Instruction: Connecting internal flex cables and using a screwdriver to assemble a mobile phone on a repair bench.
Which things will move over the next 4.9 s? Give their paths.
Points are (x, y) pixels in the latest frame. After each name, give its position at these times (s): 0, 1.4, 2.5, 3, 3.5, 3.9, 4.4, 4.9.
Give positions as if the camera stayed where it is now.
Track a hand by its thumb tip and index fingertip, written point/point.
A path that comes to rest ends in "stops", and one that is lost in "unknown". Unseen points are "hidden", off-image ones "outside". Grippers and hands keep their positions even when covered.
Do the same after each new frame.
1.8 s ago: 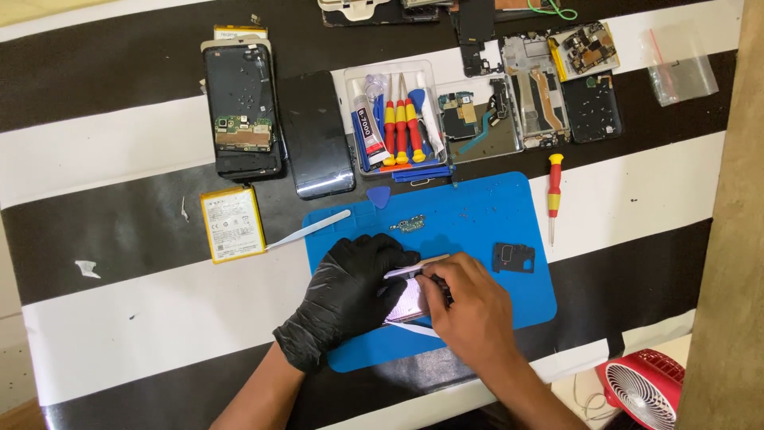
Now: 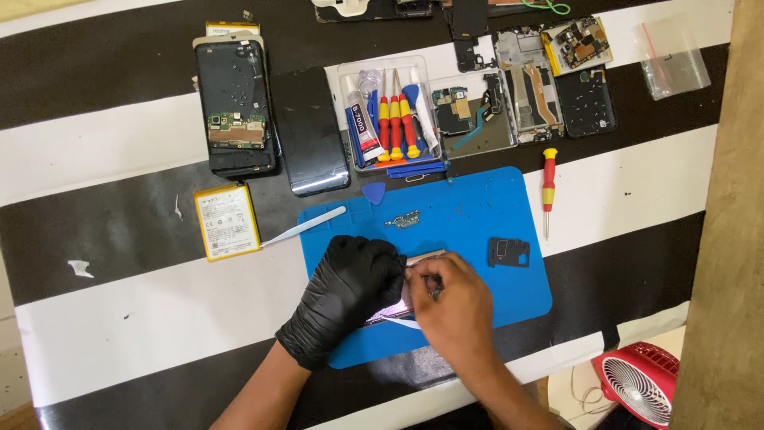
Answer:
small black screwdriver: (434, 287) (469, 286) (434, 303) (472, 286) (437, 301) (433, 296) (434, 299) (437, 289)
right hand: (411, 275)/(414, 274) (449, 259)/(441, 261) (431, 279)/(414, 272) (453, 252)/(435, 255) (426, 273)/(413, 277) (418, 272)/(413, 279) (417, 272)/(412, 279) (420, 270)/(420, 270)

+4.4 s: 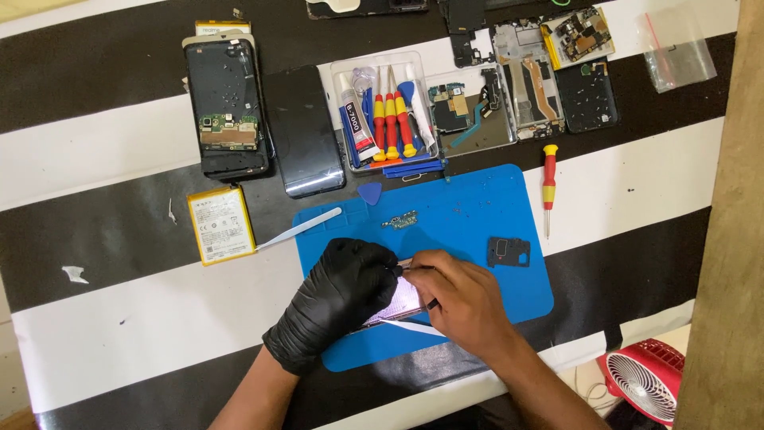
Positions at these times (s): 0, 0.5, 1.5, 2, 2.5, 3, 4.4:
small black screwdriver: (431, 303) (435, 293) (432, 285) stops
left hand: (393, 276)/(385, 281) (394, 274)/(385, 279) (394, 275)/(386, 282) (395, 278)/(386, 287) (395, 280)/(386, 289) (401, 274)/(392, 285) (395, 269)/(397, 261)
right hand: (413, 275)/(409, 283) (416, 273)/(416, 274) (415, 279)/(417, 268) (415, 279)/(418, 268) (416, 272)/(414, 277) stops

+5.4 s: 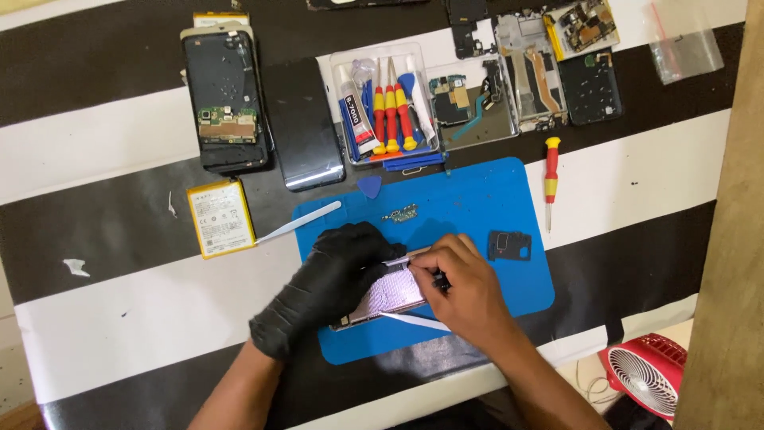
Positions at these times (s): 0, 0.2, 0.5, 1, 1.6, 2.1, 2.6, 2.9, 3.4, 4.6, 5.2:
small black screwdriver: (439, 279) (440, 277) (437, 279) (438, 280) (437, 279) (438, 280) (439, 279) (437, 284) (439, 283) (457, 275) (434, 278)
right hand: (414, 264)/(414, 269) (416, 264)/(414, 271) (416, 265)/(415, 270) (416, 265)/(414, 268) (414, 265)/(415, 269) (415, 265)/(414, 268) (412, 265)/(408, 268) (412, 266)/(414, 267) (417, 266)/(415, 269) (435, 265)/(427, 263) (419, 268)/(411, 267)

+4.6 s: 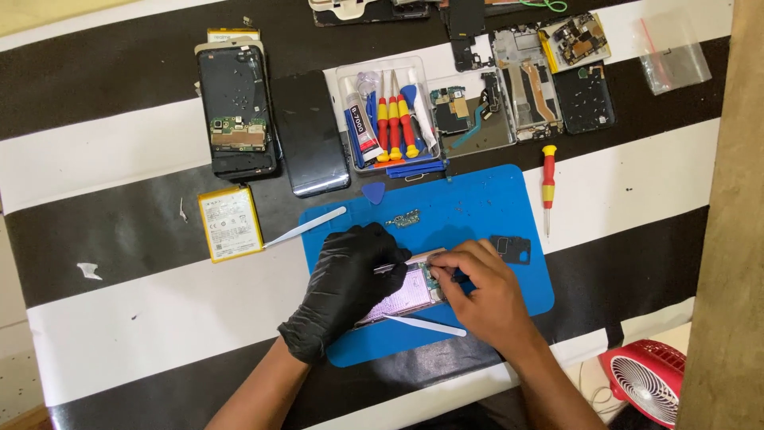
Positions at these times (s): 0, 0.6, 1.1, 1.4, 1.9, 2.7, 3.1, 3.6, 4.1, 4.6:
small black screwdriver: (460, 277) (437, 280) (437, 287) (443, 287) (444, 290) (462, 297) (439, 295) (462, 294) (485, 294) (485, 294)
right hand: (438, 268)/(431, 266) (422, 271)/(415, 270) (423, 269)/(417, 272) (422, 268)/(418, 272) (419, 271)/(415, 277) (434, 277)/(425, 273) (427, 284)/(419, 268) (505, 282)/(493, 252) (509, 280)/(510, 255) (526, 262)/(521, 239)

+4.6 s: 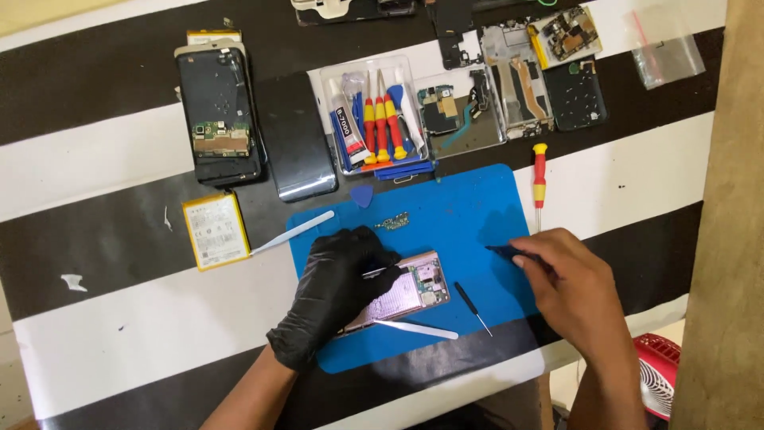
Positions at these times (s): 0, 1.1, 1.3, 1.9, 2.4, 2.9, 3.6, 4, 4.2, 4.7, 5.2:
black plastic motherboard cover: (506, 252) (431, 283) stops
right hand: (516, 266)/(511, 242) (443, 304)/(432, 254) (441, 305)/(428, 257) (439, 314)/(428, 255) (444, 316)/(426, 258) (445, 318)/(427, 259) (444, 319)/(425, 259) (442, 316)/(419, 266) (441, 316)/(423, 268) (436, 313)/(422, 255) (436, 305)/(421, 256)

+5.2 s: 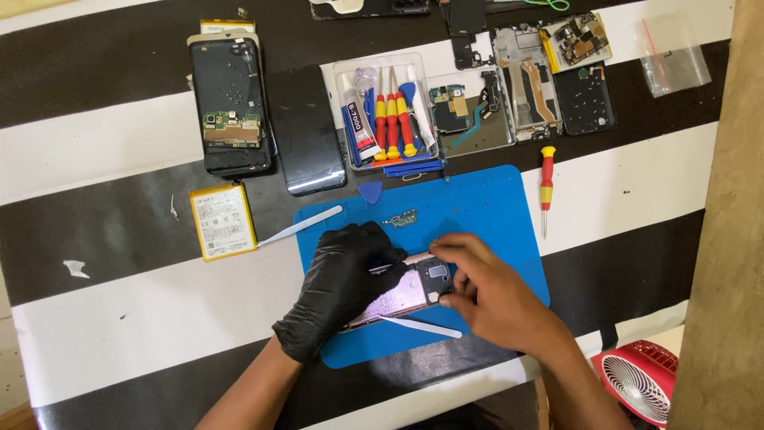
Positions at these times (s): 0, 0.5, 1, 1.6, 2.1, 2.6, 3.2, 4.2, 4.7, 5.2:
black plastic motherboard cover: (434, 279) (435, 284) (433, 288) (433, 288) (428, 294) (429, 291) (436, 283) stops
right hand: (443, 302)/(429, 253) (441, 310)/(423, 267) (423, 308)/(410, 270) (421, 306)/(411, 273) (422, 278)/(411, 273) (427, 271)/(413, 271) (436, 312)/(430, 266) (446, 308)/(434, 268) (446, 308)/(435, 270) (442, 299)/(428, 267)

